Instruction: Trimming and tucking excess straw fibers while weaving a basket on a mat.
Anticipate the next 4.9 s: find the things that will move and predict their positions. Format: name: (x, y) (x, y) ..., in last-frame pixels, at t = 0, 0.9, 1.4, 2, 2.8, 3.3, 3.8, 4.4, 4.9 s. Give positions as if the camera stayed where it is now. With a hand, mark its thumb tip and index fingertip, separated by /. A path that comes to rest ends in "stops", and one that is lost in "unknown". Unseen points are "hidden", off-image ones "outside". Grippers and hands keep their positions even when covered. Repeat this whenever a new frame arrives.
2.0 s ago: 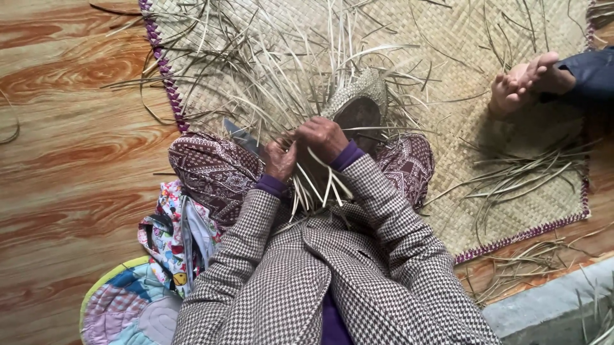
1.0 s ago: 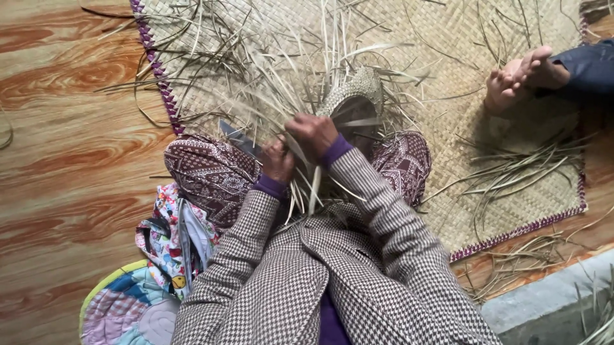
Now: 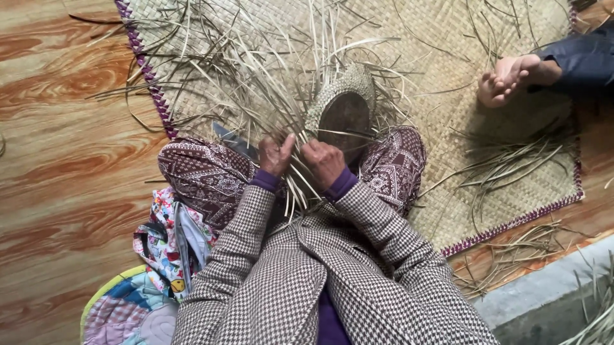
thin straw strand: hidden (319, 178) (346, 189) (348, 195) (360, 201) (365, 196) (362, 196) stops
left hand: (295, 136)/(291, 139) (290, 135)/(288, 138) (289, 133)/(287, 137) (272, 132)/(264, 132) (361, 205)/(361, 211) (360, 205)/(362, 206) (359, 209)/(354, 211) (359, 207)/(354, 208) (357, 208)/(350, 212)
right hand: (307, 152)/(311, 156) (332, 192)/(332, 195) (371, 212)/(364, 220) (370, 216)/(368, 224) (376, 212)/(373, 216) (375, 207)/(370, 205) (372, 206)/(369, 208) (369, 206)/(366, 206) (367, 208)/(363, 209)

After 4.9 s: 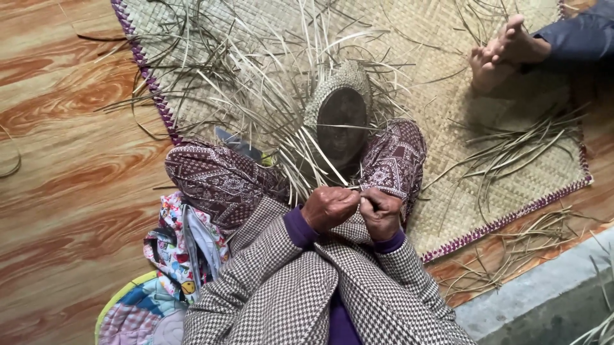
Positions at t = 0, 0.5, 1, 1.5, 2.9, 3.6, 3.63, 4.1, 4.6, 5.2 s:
thin straw strand: (356, 189) (378, 185) (354, 194) (360, 193) hidden hidden hidden hidden hidden hidden
left hand: (354, 198)/(348, 203) (359, 202)/(367, 187) (323, 207)/(326, 203) (191, 148)/(166, 137) (297, 129)/(293, 130) (302, 133)/(295, 129) (302, 134)/(295, 130) (302, 135)/(287, 130) (299, 138)/(280, 134) (303, 130)/(282, 122)
right hand: (363, 197)/(360, 199) (402, 173)/(399, 171) (397, 206)/(394, 199) (398, 190)/(396, 185) (309, 144)/(317, 118) (300, 172)/(296, 161) (300, 172)/(296, 161) (315, 153)/(311, 142) (301, 122)/(299, 117) (303, 127)/(305, 125)

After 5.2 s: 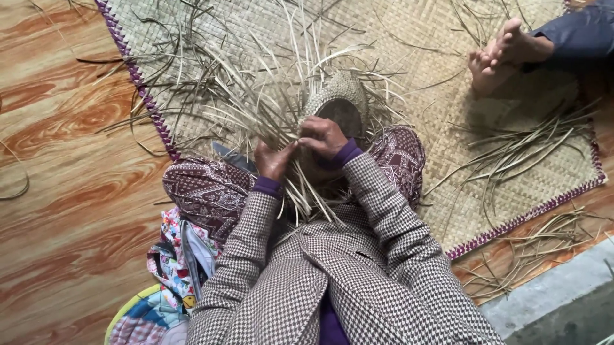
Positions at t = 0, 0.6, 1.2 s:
left hand: (299, 142)/(278, 135) (270, 145)/(272, 154) (271, 163)/(266, 160)
right hand: (298, 139)/(300, 137) (243, 191)/(243, 188) (245, 204)/(245, 202)

